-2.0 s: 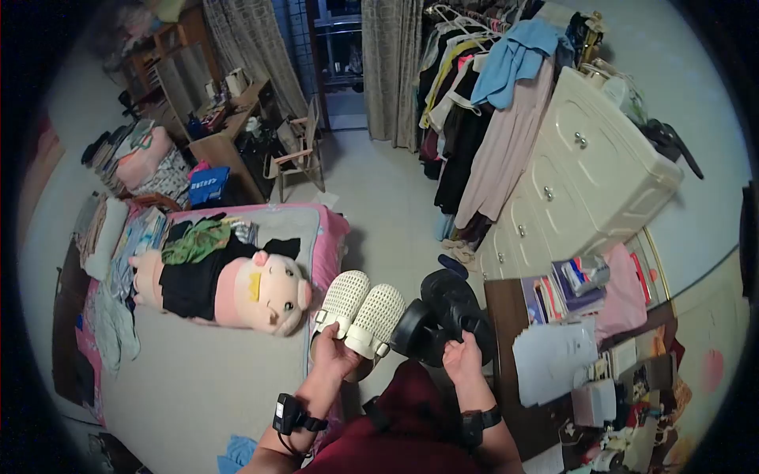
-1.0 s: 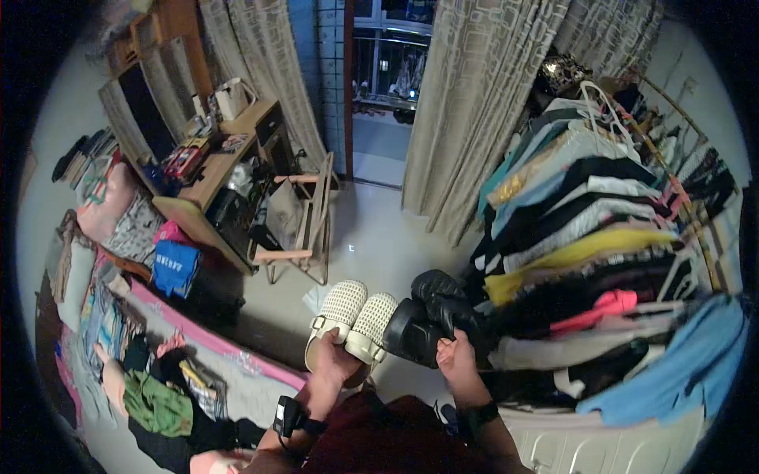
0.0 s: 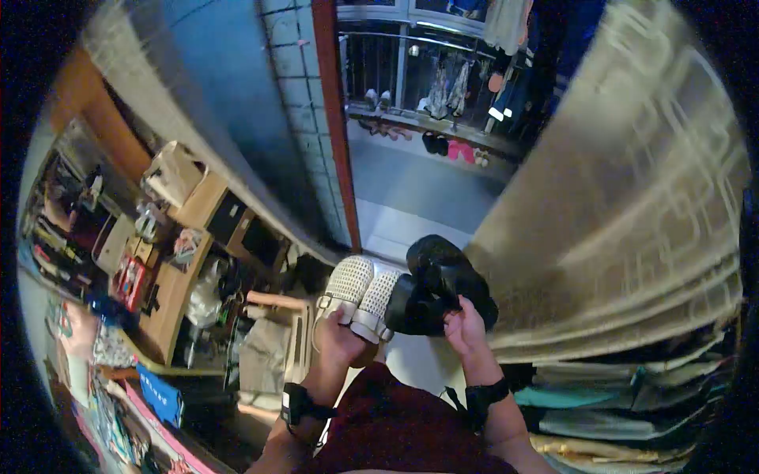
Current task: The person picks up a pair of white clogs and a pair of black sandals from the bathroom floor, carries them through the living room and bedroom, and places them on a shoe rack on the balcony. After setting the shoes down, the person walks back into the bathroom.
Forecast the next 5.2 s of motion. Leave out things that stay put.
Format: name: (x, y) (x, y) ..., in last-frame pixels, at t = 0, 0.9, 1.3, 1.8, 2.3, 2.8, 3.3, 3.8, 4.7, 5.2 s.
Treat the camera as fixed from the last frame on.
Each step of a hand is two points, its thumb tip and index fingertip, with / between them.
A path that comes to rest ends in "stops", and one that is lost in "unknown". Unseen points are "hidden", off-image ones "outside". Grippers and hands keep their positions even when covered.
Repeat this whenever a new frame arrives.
pair of white clogs: (358, 299) (418, 120) (427, 102) (425, 95) (426, 98) (421, 94) (396, 88) (387, 81) (379, 57) (370, 52)
pair of black sandals: (441, 289) (469, 133) (470, 118) (465, 107) (464, 112) (458, 106) (433, 87) (424, 79) (426, 72) (418, 70)
left hand: (345, 309)/(364, 298) (406, 118)/(415, 122) (415, 99)/(421, 104) (416, 93)/(422, 98) (418, 96)/(425, 100) (413, 92)/(419, 96) (388, 88)/(393, 91) (381, 81)/(385, 84) (375, 56)/(378, 59) (364, 50)/(368, 54)
right hand: (460, 292)/(454, 297) (481, 137)/(473, 139) (484, 121)/(477, 124) (477, 109)/(472, 111) (472, 113)/(470, 115) (466, 106)/(465, 110) (442, 86)/(441, 89) (433, 78)/(431, 80) (434, 72)/(432, 74) (425, 70)/(424, 71)

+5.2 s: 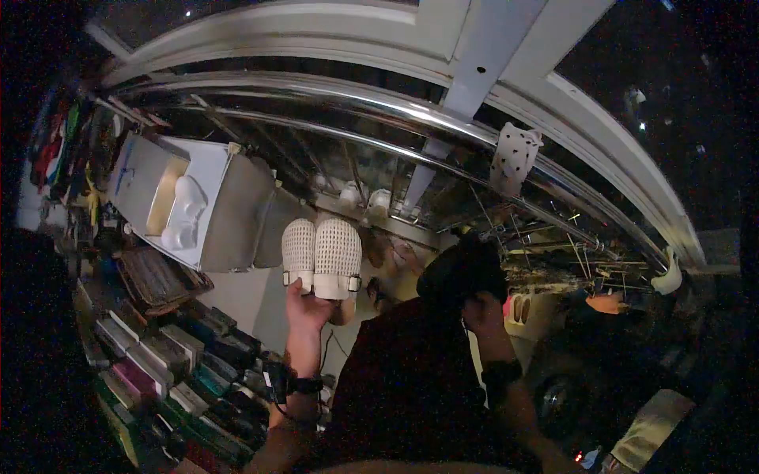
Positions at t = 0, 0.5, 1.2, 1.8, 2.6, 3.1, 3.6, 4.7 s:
pair of white clogs: (321, 260) (320, 261) (305, 278) (298, 281) (383, 260) (383, 258) stops
pair of black sandals: (464, 273) (454, 267) (455, 261) (444, 262) (434, 274) (434, 277) (431, 277) (421, 274)
left hand: (299, 278)/(316, 269) (300, 274)/(320, 261) (283, 305)/(298, 291) (273, 304)/(289, 290) (371, 264)/(375, 260) (378, 256)/(381, 254) (382, 247)/(385, 246) (388, 308)/(393, 306)
right hand: (478, 297)/(477, 297) (475, 277)/(471, 276) (470, 278)/(469, 281) (459, 280)/(455, 279) (435, 274)/(433, 274) (426, 274)/(423, 273) (428, 269)/(424, 269) (434, 292)/(429, 292)

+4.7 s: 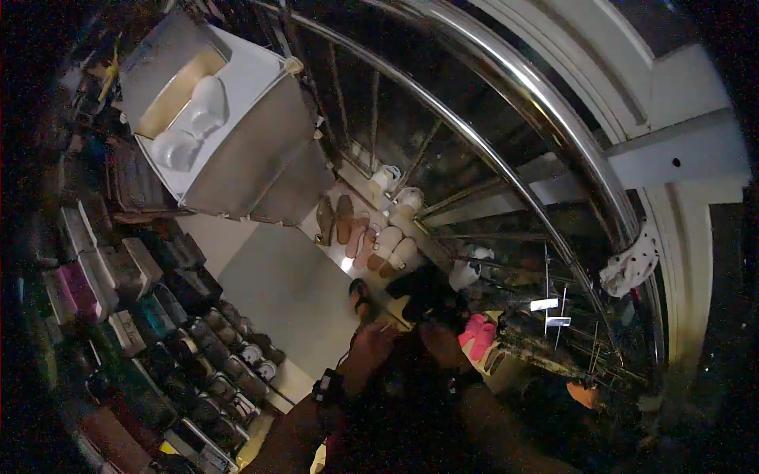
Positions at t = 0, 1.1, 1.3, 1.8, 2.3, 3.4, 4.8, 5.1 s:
left hand: (385, 326)/(391, 325) (340, 472)/(344, 458) outside outside outside outside outside outside
right hand: (437, 324)/(431, 322) (378, 430)/(373, 430) outside outside outside outside outside outside

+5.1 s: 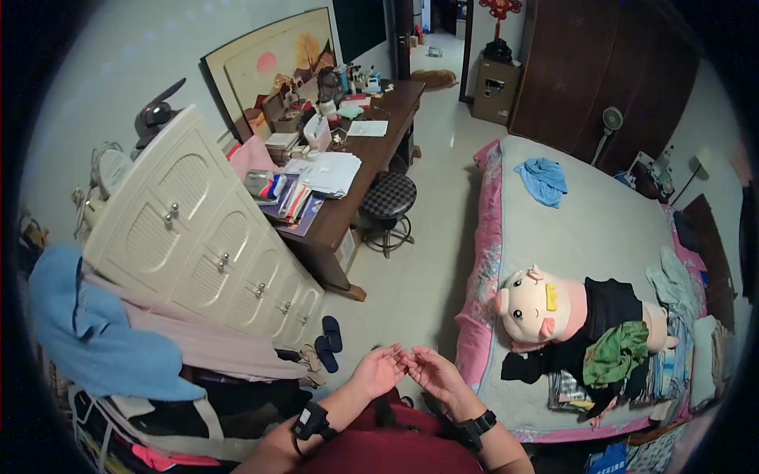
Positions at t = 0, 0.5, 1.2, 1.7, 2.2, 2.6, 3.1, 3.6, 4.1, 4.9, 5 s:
left hand: (390, 351)/(399, 347) (442, 196)/(449, 198) (461, 106)/(465, 106) (453, 81)/(456, 81) (461, 69)/(463, 70) (479, 64)/(481, 65) (510, 68)/(512, 68) (535, 70)/(536, 71) (555, 80)/(557, 81) (563, 80)/(564, 81) (561, 80)/(563, 81)
right hand: (424, 354)/(416, 351) (465, 203)/(459, 202) (476, 109)/(472, 107) (465, 83)/(461, 83) (469, 71)/(467, 71) (486, 67)/(484, 66) (516, 70)/(515, 69) (539, 73)/(538, 73) (561, 81)/(559, 81) (569, 81)/(566, 79) (567, 80)/(565, 78)

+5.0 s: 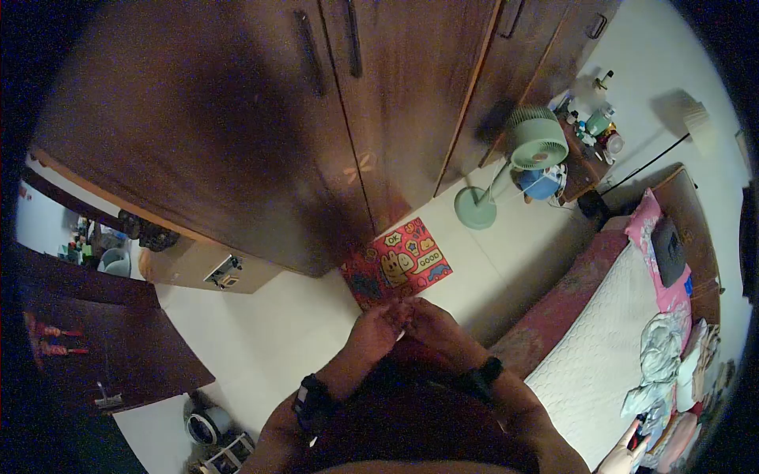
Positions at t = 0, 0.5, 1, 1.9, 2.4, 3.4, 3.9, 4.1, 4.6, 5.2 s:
left hand: (388, 303)/(396, 300) (361, 312)/(370, 308) (359, 305)/(366, 297) (199, 382)/(205, 380) (169, 380)/(170, 375) (92, 315)/(93, 311) (82, 264)/(84, 261) (84, 249)/(85, 246) (86, 217)/(87, 215) (87, 189)/(88, 186)
right hand: (416, 300)/(403, 301) (395, 311)/(381, 308) (376, 308)/(372, 304) (215, 365)/(213, 370) (159, 372)/(160, 374) (89, 305)/(89, 309) (82, 255)/(82, 257) (83, 241)/(83, 244) (88, 211)/(88, 214) (91, 183)/(91, 186)

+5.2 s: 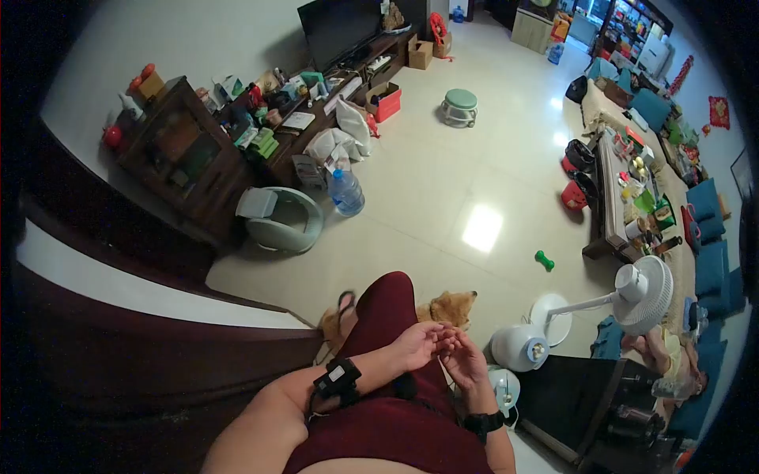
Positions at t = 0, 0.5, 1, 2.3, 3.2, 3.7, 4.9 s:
left hand: (439, 327)/(449, 327) (450, 210)/(457, 212) (434, 125)/(440, 126) (494, 44)/(496, 46) (533, 31)/(535, 32) (532, 21)/(534, 22) (510, 2)/(511, 3)
right hand: (465, 335)/(454, 329) (465, 208)/(460, 205) (449, 122)/(442, 122) (501, 44)/(498, 45) (538, 35)/(535, 34) (537, 25)/(535, 24) (513, 3)/(512, 3)

